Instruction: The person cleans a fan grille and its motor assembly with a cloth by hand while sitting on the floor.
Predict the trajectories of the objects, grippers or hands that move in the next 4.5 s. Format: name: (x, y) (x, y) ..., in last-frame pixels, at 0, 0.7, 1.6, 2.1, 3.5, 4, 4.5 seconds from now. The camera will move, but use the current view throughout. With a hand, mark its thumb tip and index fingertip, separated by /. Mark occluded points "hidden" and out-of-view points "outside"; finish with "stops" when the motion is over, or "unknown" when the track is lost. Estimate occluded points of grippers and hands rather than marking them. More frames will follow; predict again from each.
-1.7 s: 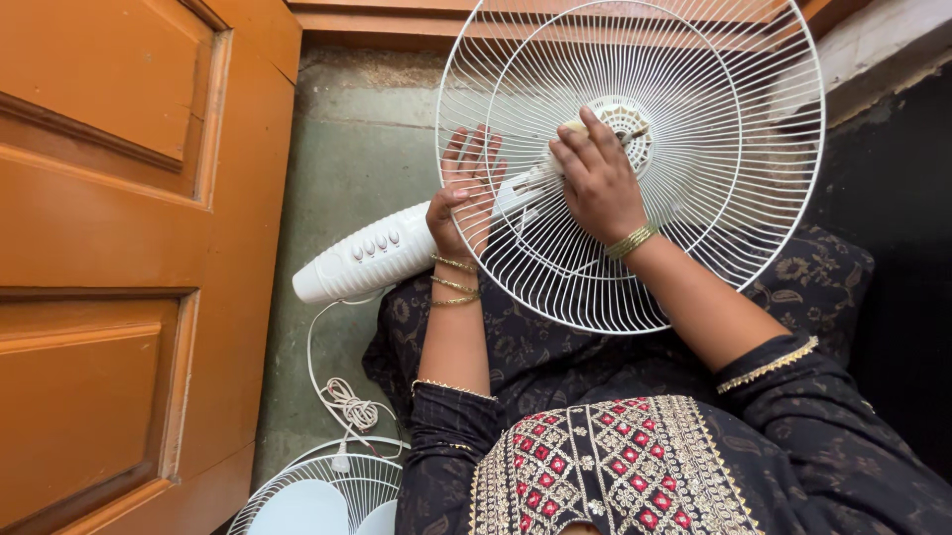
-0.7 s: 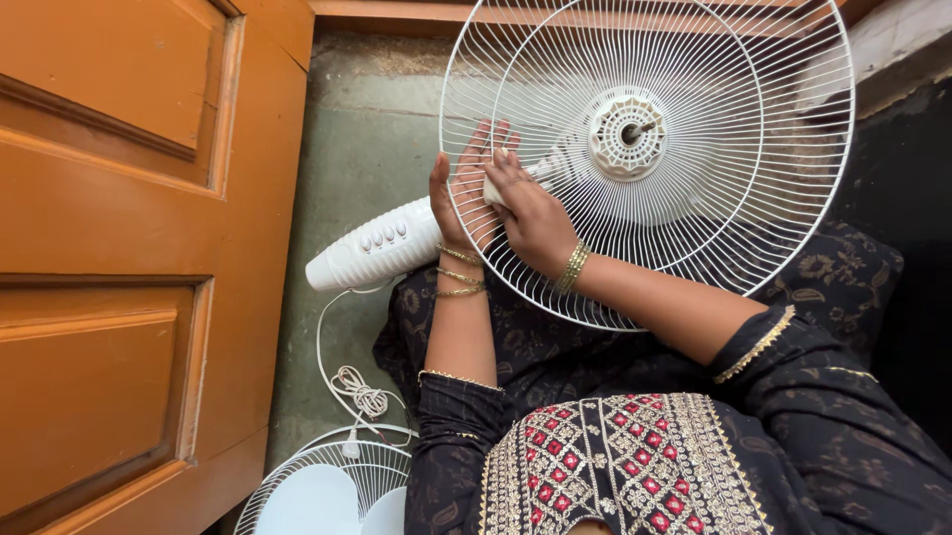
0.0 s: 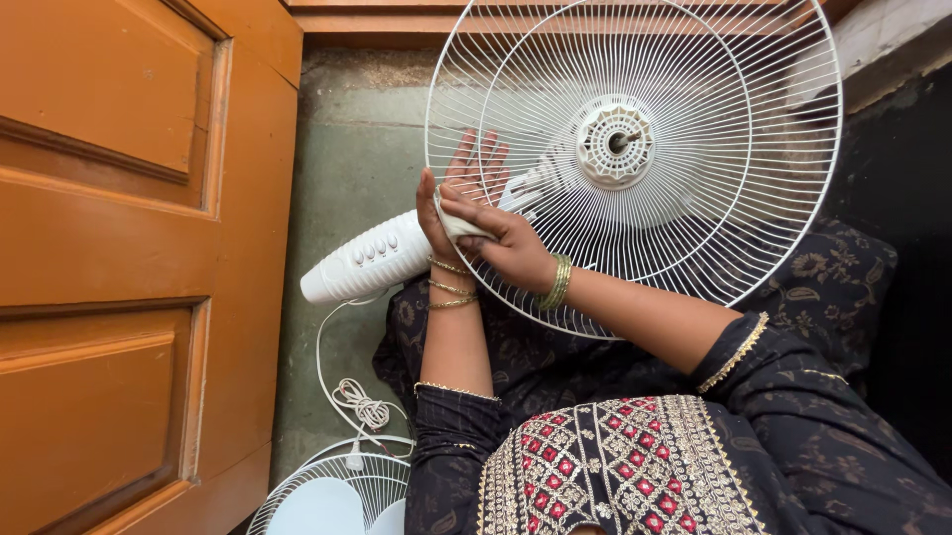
small off-white cloth: (461, 223) (480, 203) (469, 219) (488, 195) (472, 190) (472, 151) (474, 138)
left hand: (423, 170)/(473, 133) (424, 170)/(457, 125) (419, 176)/(433, 123) (428, 172)/(436, 121) (433, 171)/(442, 124) stops
right hand: (464, 244)/(442, 202) (493, 229)/(467, 198) (485, 233)/(456, 201) (501, 209)/(490, 186) (477, 209)/(465, 172) (482, 171)/(472, 134) (489, 156)/(475, 124)

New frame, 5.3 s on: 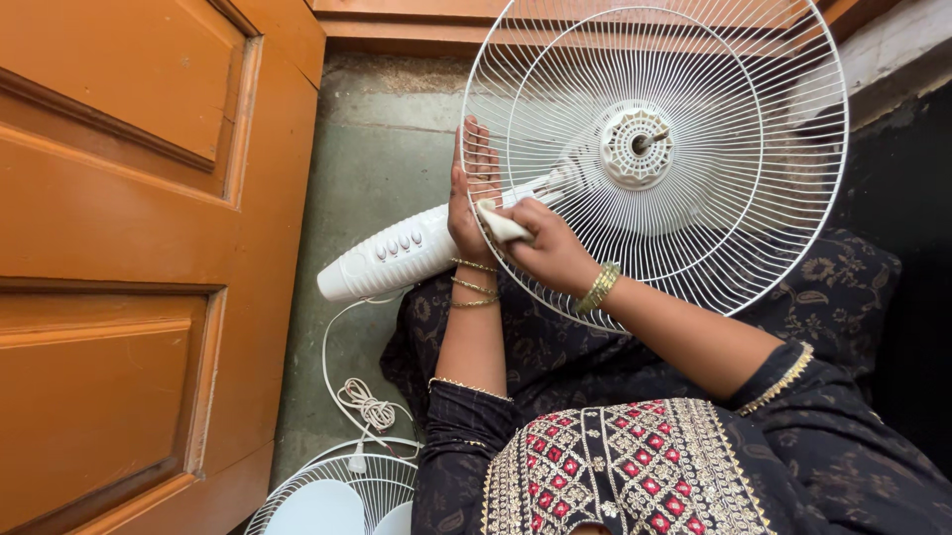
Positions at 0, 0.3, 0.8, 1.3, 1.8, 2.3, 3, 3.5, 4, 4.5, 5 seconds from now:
white fan with wire grille and motor assembly: (628, 153) (627, 150) (625, 150) (628, 153) (624, 154) (627, 149) (624, 152) (622, 156) (615, 176) stops
small off-white cloth: (501, 223) (493, 212) (480, 151) (503, 229) (537, 264) (479, 165) (521, 169) (547, 221) (593, 334) (589, 329) hidden
left hand: (455, 167)/(462, 124) (454, 170)/(466, 130) (453, 166)/(473, 128) (456, 168)/(465, 125) (455, 168)/(461, 124) (452, 167)/(470, 130) (446, 168)/(457, 124) (433, 174)/(455, 130) (436, 186)/(446, 147) (467, 218)/(459, 186) (504, 265)/(465, 214)
right hand: (506, 245)/(492, 221) (506, 231)/(485, 199) (486, 164)/(470, 125) (517, 245)/(494, 215) (545, 272)/(525, 254) (484, 172)/(476, 149) (534, 176)/(527, 168) (556, 235)/(562, 225) (620, 352)/(589, 330) (606, 347)/(602, 326) (596, 299)/(612, 288)

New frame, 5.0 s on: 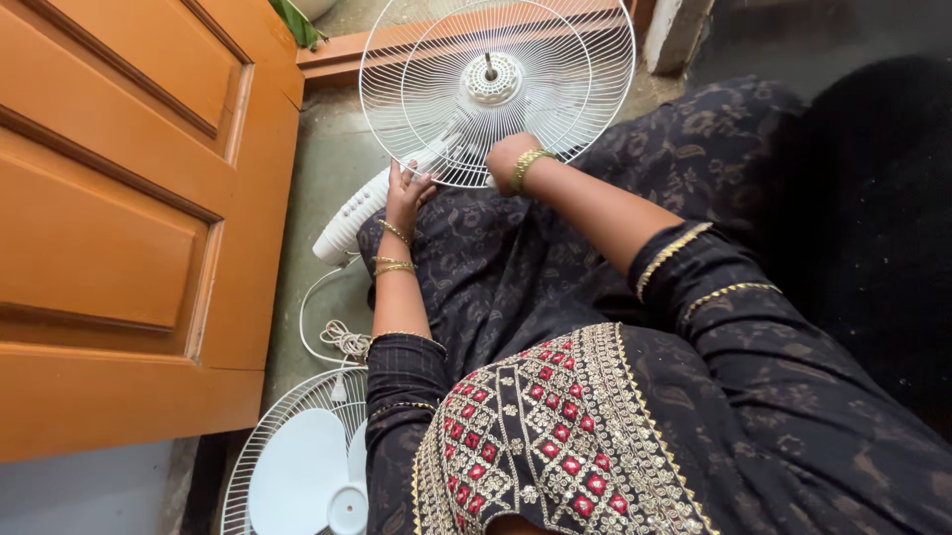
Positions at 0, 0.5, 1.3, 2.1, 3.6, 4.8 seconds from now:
white fan with wire grille and motor assembly: (485, 89) (484, 126) (496, 77) (494, 55) (490, 38) (496, 35)
small off-white cloth: hidden hidden hidden hidden (499, 147) outside
left hand: (425, 177)/(394, 151) (430, 210)/(418, 188) (538, 200)/(538, 191) (548, 209)/(518, 198) (449, 147)/(437, 130) (444, 121)/(425, 96)
right hand: (497, 185)/(510, 178) (509, 189)/(509, 178) (511, 167)/(511, 152) (506, 156)/(509, 151) (518, 147)/(506, 144) outside

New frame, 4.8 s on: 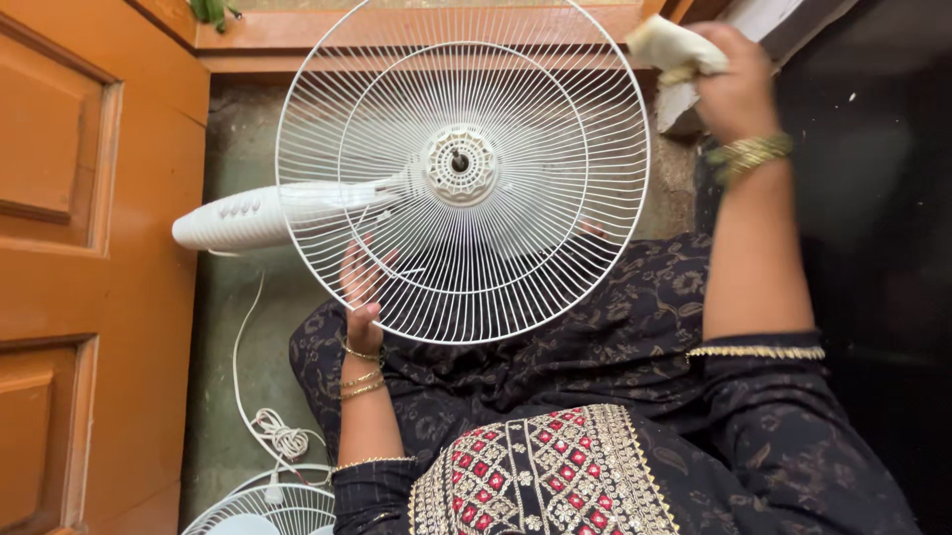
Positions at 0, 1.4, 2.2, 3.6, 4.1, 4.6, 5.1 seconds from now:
white fan with wire grille and motor assembly: (452, 168) (428, 166) (426, 167) (429, 173) (425, 174) (427, 182) (432, 193)
small off-white cloth: (672, 51) (535, 124) (503, 137) (603, 62) (574, 82) (593, 64) (566, 112)
left hand: (377, 305)/(355, 239) (516, 258)/(484, 206) (524, 247)/(482, 196) (528, 256)/(486, 203) (526, 255)/(484, 204) (526, 262)/(487, 213) (526, 276)/(489, 227)
right hand: (695, 68)/(684, 36) (535, 154)/(534, 124) (512, 171)/(501, 146) (597, 80)/(591, 37) (573, 115)/(582, 54) (625, 76)/(592, 30) (614, 78)/(549, 71)

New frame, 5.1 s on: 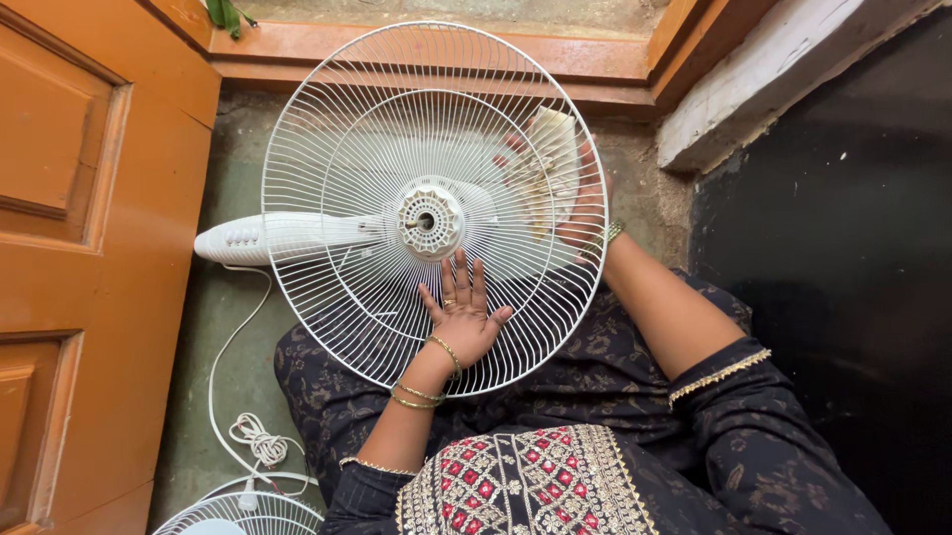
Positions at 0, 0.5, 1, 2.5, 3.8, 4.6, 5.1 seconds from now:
white fan with wire grille and motor assembly: (421, 224) (418, 222) (422, 224) (420, 223) (428, 242) (465, 227) (455, 246)
small off-white cloth: (550, 160) (563, 122) (509, 189) (561, 108) (409, 44) (273, 279) (326, 207)
left hand: (508, 310)/(475, 260) (509, 309)/(475, 258) (512, 313)/(478, 261) (508, 310)/(475, 259) (520, 321)/(494, 275) (534, 345)/(522, 320) (531, 344)/(517, 291)
right hand: (597, 134)/(537, 120) (596, 132)/(572, 93) (542, 158)/(482, 160) (560, 146)/(547, 93) (346, 96)/(344, 88) (303, 347)/(292, 336) (295, 208)/(308, 179)

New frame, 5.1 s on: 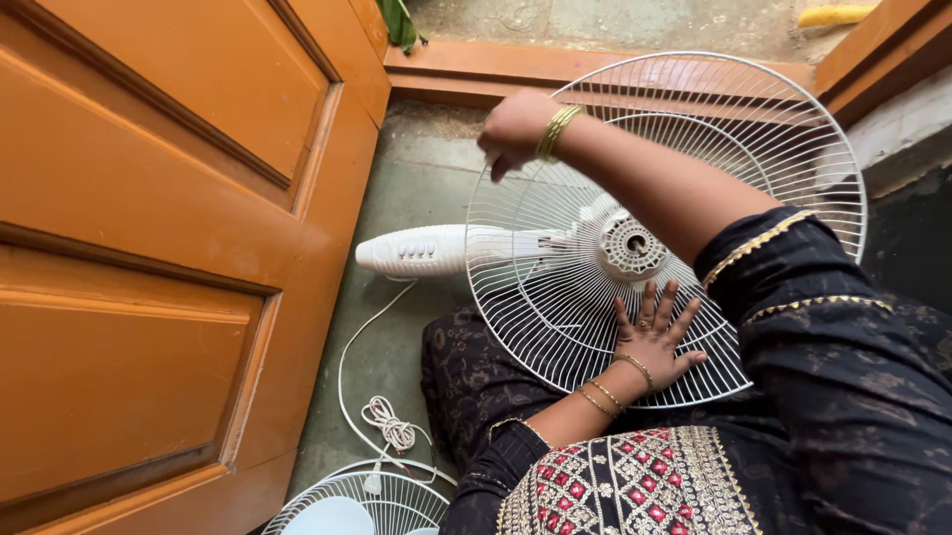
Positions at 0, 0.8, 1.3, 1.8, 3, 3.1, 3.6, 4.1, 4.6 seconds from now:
white fan with wire grille and motor assembly: (625, 245) (623, 242) (618, 243) (624, 236) (645, 248) (646, 249) (664, 243) (641, 235) (663, 238)
small off-white cloth: (523, 188) (660, 58) (799, 119) (827, 159) (807, 132) (806, 133) (806, 134) (800, 141) (812, 134)
left hand: (704, 357)/(695, 298) (703, 357)/(695, 298) (699, 357)/(691, 300) (692, 344)/(690, 300) (447, 288)/(419, 289) (453, 297)/(421, 296) (519, 384)/(472, 390) (536, 354)/(514, 362) (529, 216)/(516, 168)
right hand: (497, 186)/(512, 159) (638, 83)/(660, 70) (769, 123)/(788, 124) (803, 154)/(820, 157) (777, 138)/(797, 135) (777, 137)/(799, 133) (779, 135)/(796, 133) (777, 144)/(791, 139) (786, 139)/(799, 138)

